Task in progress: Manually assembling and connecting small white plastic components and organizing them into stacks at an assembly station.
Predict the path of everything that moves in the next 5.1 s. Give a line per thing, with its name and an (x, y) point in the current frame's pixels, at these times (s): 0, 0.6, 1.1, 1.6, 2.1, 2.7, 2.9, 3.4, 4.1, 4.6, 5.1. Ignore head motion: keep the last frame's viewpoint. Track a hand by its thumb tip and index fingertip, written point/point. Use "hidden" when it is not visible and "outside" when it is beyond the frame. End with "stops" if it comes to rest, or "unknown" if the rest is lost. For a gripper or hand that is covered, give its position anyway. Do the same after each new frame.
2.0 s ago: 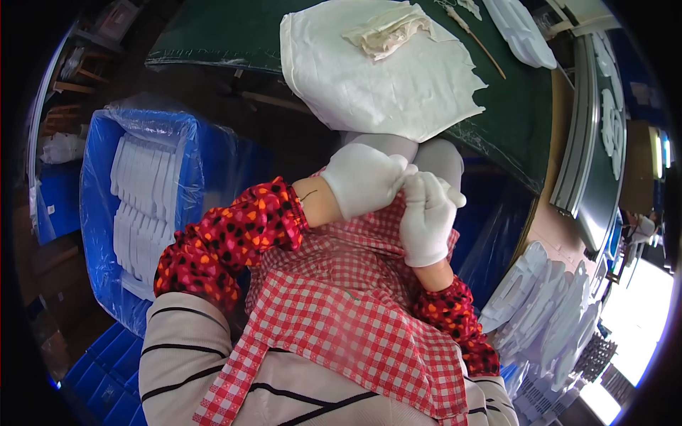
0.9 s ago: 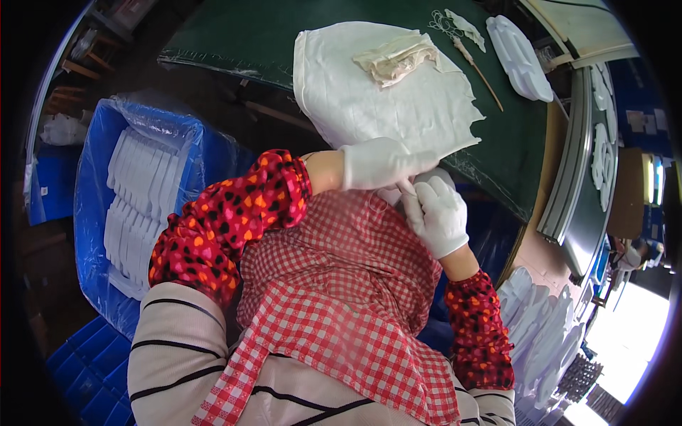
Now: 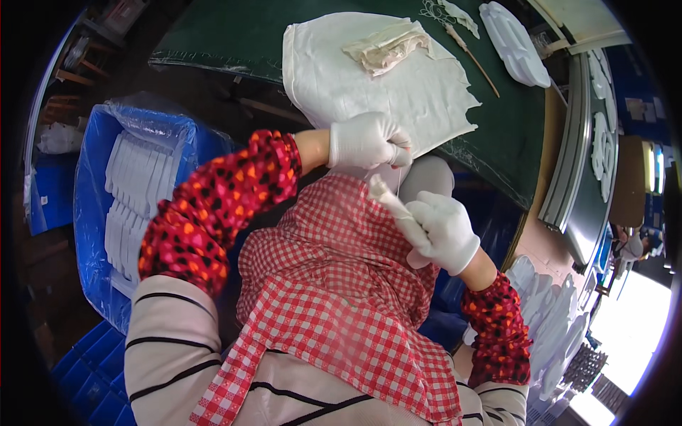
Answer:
T-shaped white cloth-wrapped tool: (403, 217) (426, 191) (409, 217) (413, 199) (400, 225) (383, 200) (365, 220) (375, 254) (380, 254) (376, 256) (369, 263)
left hand: (401, 161)/(398, 167) (404, 181)/(396, 192) (405, 176)/(399, 177) (400, 181)/(393, 196) (392, 195)/(381, 189) (374, 181)/(367, 193) (377, 209)/(368, 213) (367, 269)/(362, 274) (379, 267)/(368, 260) (366, 271)/(366, 267) (374, 262)/(374, 262)
right hand: (405, 217)/(410, 217) (424, 180)/(424, 206) (402, 211)/(413, 220) (414, 180)/(405, 210) (389, 217)/(401, 223) (384, 197)/(386, 213) (370, 226)/(383, 223) (377, 274)/(378, 263) (365, 273)/(366, 261) (375, 266)/(379, 266) (376, 260)/(365, 253)

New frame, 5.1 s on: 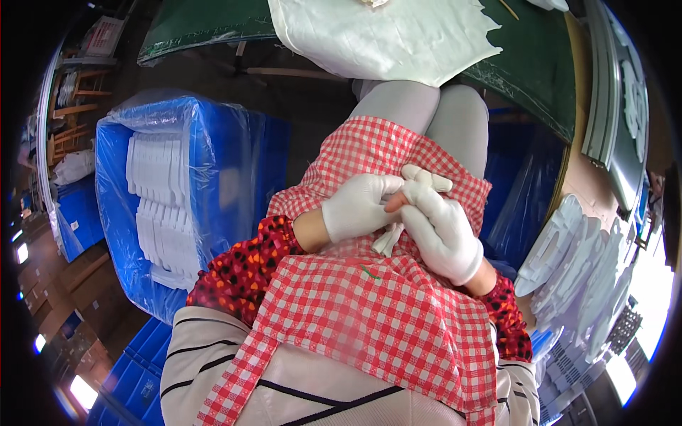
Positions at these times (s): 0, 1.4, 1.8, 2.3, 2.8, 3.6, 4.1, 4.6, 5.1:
T-shaped white cloth-wrapped tool: (405, 209) (412, 204) (408, 205) (405, 202) (406, 202) (408, 204) (410, 204) (416, 197) (416, 201)
left hand: (411, 207)/(412, 207) (401, 214)/(400, 211) (396, 218)/(396, 216) (389, 219)/(408, 216) (397, 221)/(401, 217) (391, 190)/(389, 188) (426, 191)/(437, 186) (411, 187)/(408, 187) (410, 192)/(407, 192)
right hand: (411, 204)/(398, 197) (414, 226)/(419, 220) (419, 214)/(421, 211) (409, 209)/(407, 208) (408, 215)/(410, 205) (419, 200)/(408, 210) (418, 205)/(412, 213) (422, 212)/(418, 220) (412, 211)/(411, 214)

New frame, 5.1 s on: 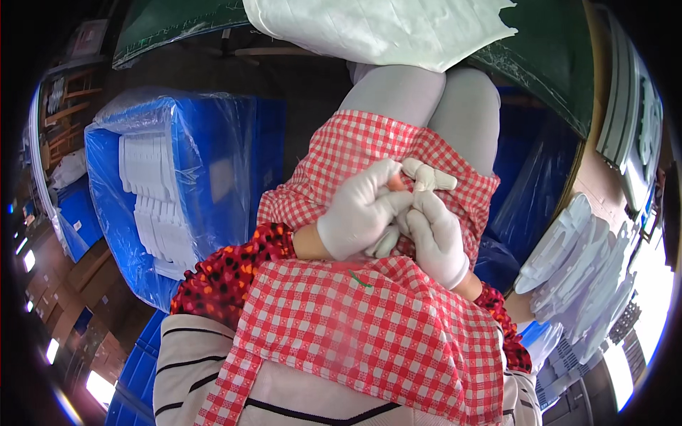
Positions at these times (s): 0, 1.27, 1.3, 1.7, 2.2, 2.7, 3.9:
T-shaped white cloth-wrapped tool: (413, 202) (407, 209) (408, 209) (408, 207) (404, 207) (408, 208) (398, 208)
left hand: (407, 194)/(402, 194) (391, 207)/(392, 212) (391, 207)/(392, 211) (399, 210)/(397, 214) (397, 220)/(396, 224) (389, 221)/(386, 216) (379, 219)/(388, 216)
right hand: (409, 213)/(407, 217) (420, 204)/(412, 215) (421, 205)/(412, 214) (425, 213)/(424, 215) (406, 212)/(409, 199) (409, 234)/(412, 231) (408, 207)/(407, 204)

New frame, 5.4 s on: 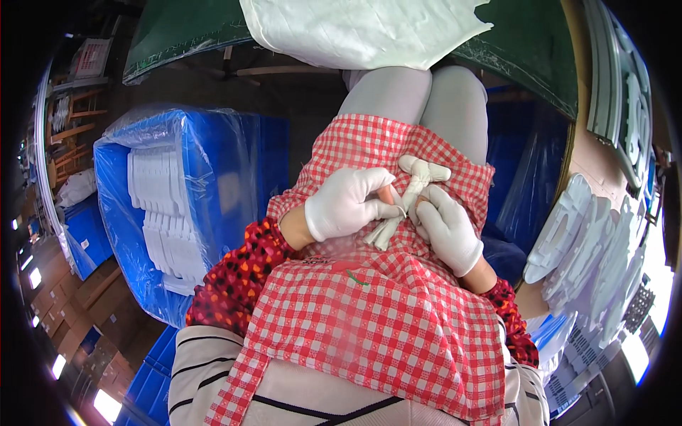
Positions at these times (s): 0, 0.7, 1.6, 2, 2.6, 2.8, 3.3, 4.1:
left hand: (391, 211)/(389, 207) (408, 213)/(397, 199) (395, 214)/(389, 208) (386, 210)/(387, 199) (381, 209)/(383, 204) (388, 208)/(389, 201) (390, 209)/(391, 199) (383, 205)/(383, 203)
right hand: (422, 203)/(419, 211) (426, 207)/(423, 207) (402, 231)/(406, 224) (413, 235)/(416, 229) (481, 204)/(485, 201) (479, 196)/(481, 188) (402, 215)/(410, 210) (399, 203)/(399, 195)

